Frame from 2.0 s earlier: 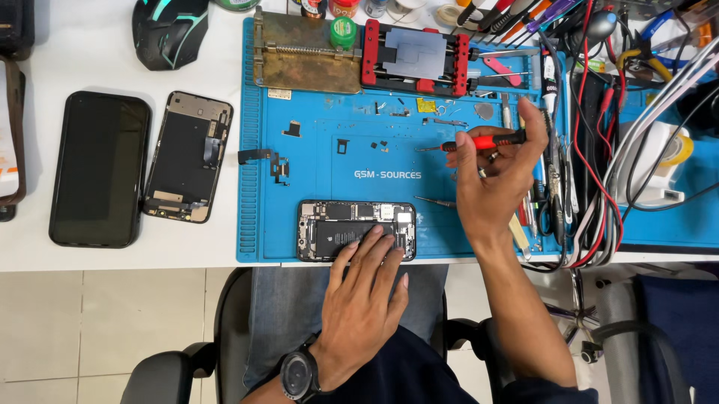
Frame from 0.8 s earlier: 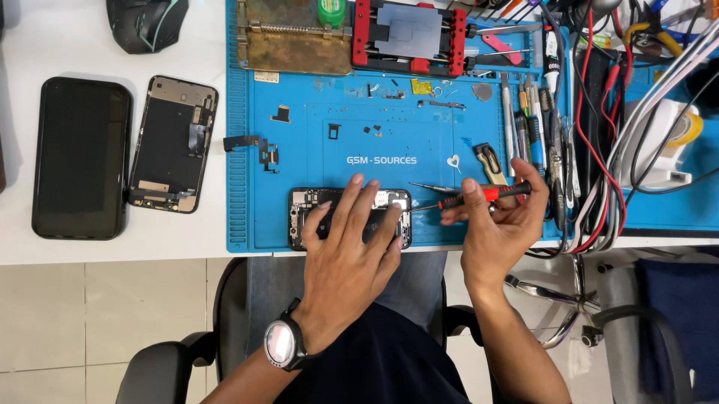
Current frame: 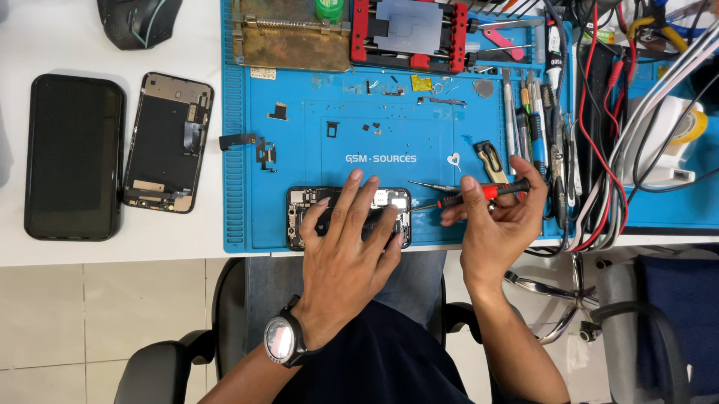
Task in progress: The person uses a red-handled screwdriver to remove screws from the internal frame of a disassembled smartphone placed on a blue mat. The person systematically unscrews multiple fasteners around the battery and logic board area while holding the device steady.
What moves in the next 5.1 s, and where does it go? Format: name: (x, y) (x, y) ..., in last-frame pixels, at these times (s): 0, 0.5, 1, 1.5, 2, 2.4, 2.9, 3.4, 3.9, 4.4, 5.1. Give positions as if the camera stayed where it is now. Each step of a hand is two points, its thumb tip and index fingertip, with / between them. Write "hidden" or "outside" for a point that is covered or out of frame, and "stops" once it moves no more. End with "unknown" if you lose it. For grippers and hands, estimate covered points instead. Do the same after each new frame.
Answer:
red and black screwdriver: (475, 195) (475, 197) (478, 200) (467, 204) (460, 209) (459, 209) (457, 209) (454, 203) stops
left hand: (400, 232)/(394, 211) (399, 232)/(398, 221) (409, 237)/(409, 222) stops
right hand: (468, 176)/(507, 161) (470, 178)/(510, 162) (465, 182)/(515, 163) (445, 194)/(503, 167) (438, 200)/(489, 177) (437, 200)/(487, 177) (434, 200)/(484, 178) (447, 205)/(458, 173) (448, 200)/(462, 169) stops

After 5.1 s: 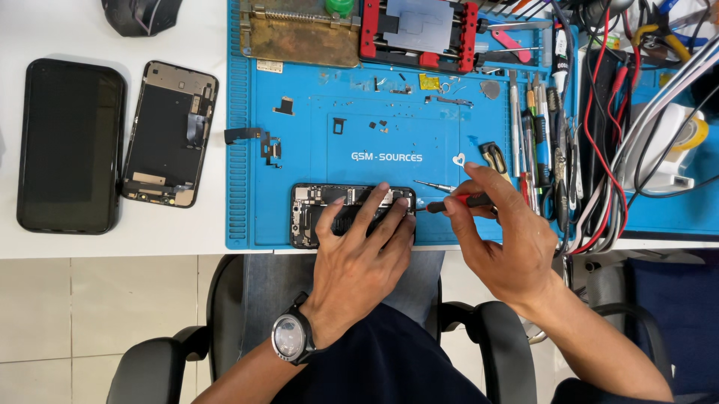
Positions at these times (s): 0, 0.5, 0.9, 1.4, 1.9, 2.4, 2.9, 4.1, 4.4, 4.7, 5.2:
red and black screwdriver: (462, 202) (460, 203) (458, 206) (457, 205) (457, 208) (453, 211) (453, 207) (445, 215) (448, 212) (442, 215) (451, 210)
right hand: (452, 200)/(471, 168) (449, 203)/(471, 172) (439, 210)/(462, 180) (438, 214)/(463, 182) (437, 220)/(458, 197) (446, 218)/(433, 186) (444, 215)/(433, 185) (446, 224)/(420, 193) (431, 220)/(425, 190) (447, 227)/(424, 200) (436, 215)/(423, 184)

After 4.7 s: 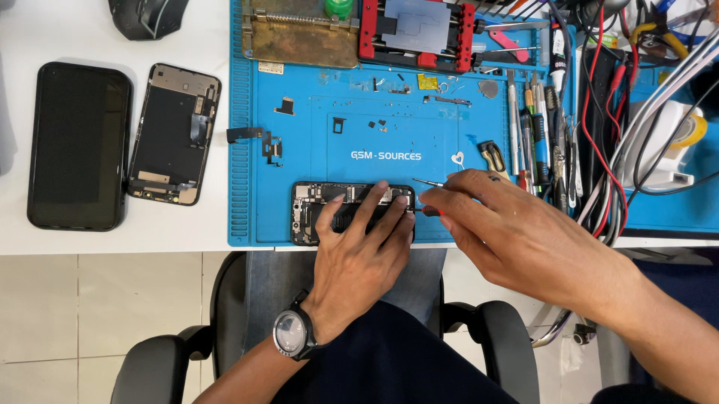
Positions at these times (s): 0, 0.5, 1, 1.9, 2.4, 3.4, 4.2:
right hand: (445, 222)/(423, 196) (434, 211)/(422, 180) (446, 219)/(421, 187) (446, 211)/(428, 179) (448, 222)/(411, 188) (436, 219)/(420, 185) (448, 217)/(413, 191)

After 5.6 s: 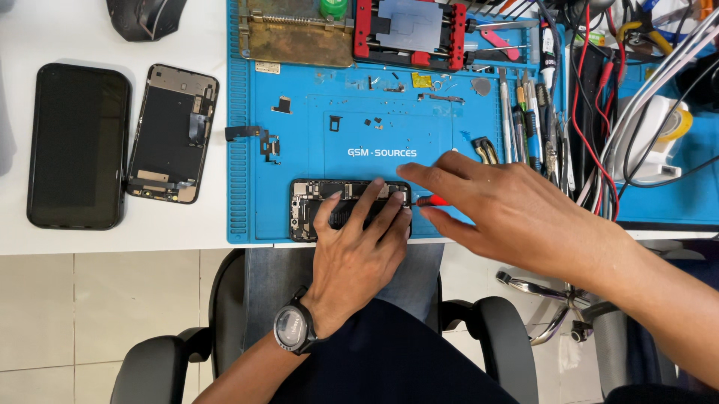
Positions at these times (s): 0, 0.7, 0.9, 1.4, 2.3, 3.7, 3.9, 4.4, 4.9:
red and black screwdriver: (443, 201) (446, 196) (447, 197) (445, 199) (532, 162) (494, 167) (492, 210) (479, 228) (479, 227)
right hand: (427, 210)/(402, 172) (435, 204)/(408, 172) (432, 204)/(409, 171) (431, 204)/(411, 180) (541, 146)/(590, 111) (504, 157)/(544, 128) (502, 209)/(541, 182) (487, 229)/(521, 206) (488, 229)/(524, 205)

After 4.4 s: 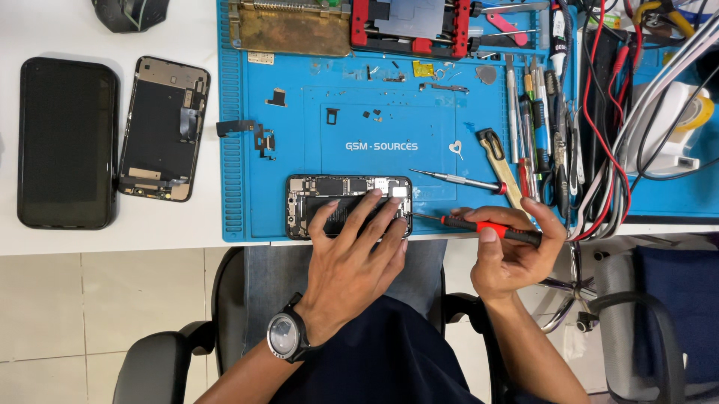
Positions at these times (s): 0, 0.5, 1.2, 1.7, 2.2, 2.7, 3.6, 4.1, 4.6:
red and black screwdriver: (481, 227) (481, 225) (478, 225) (477, 225) (473, 225) (467, 222) (447, 214) (434, 215) (464, 209)
right hand: (489, 228)/(525, 204) (490, 228)/(528, 202) (484, 227)/(519, 203) (485, 227)/(520, 203) (479, 227)/(510, 201) (469, 224)/(492, 195) (444, 220)/(429, 192) (435, 224)/(426, 203) (459, 216)/(456, 193)

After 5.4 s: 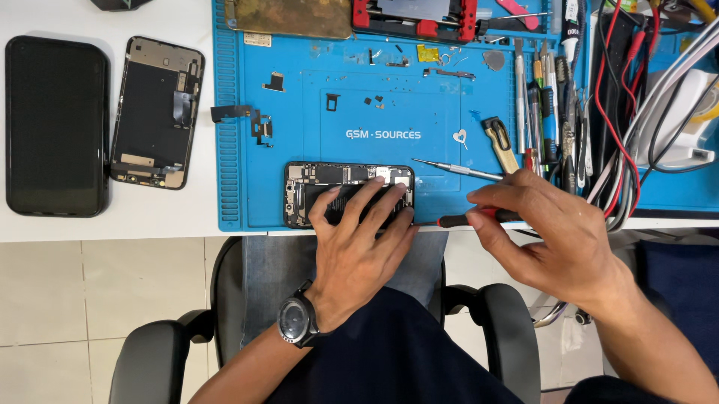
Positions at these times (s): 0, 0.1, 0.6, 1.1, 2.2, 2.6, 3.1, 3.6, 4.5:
red and black screwdriver: (476, 218) (473, 218) (471, 217) (472, 218) (458, 200) stops
right hand: (474, 215)/(476, 196) (470, 213)/(474, 197) (467, 214)/(470, 195) (467, 214)/(472, 197) (452, 198)/(453, 184) stops

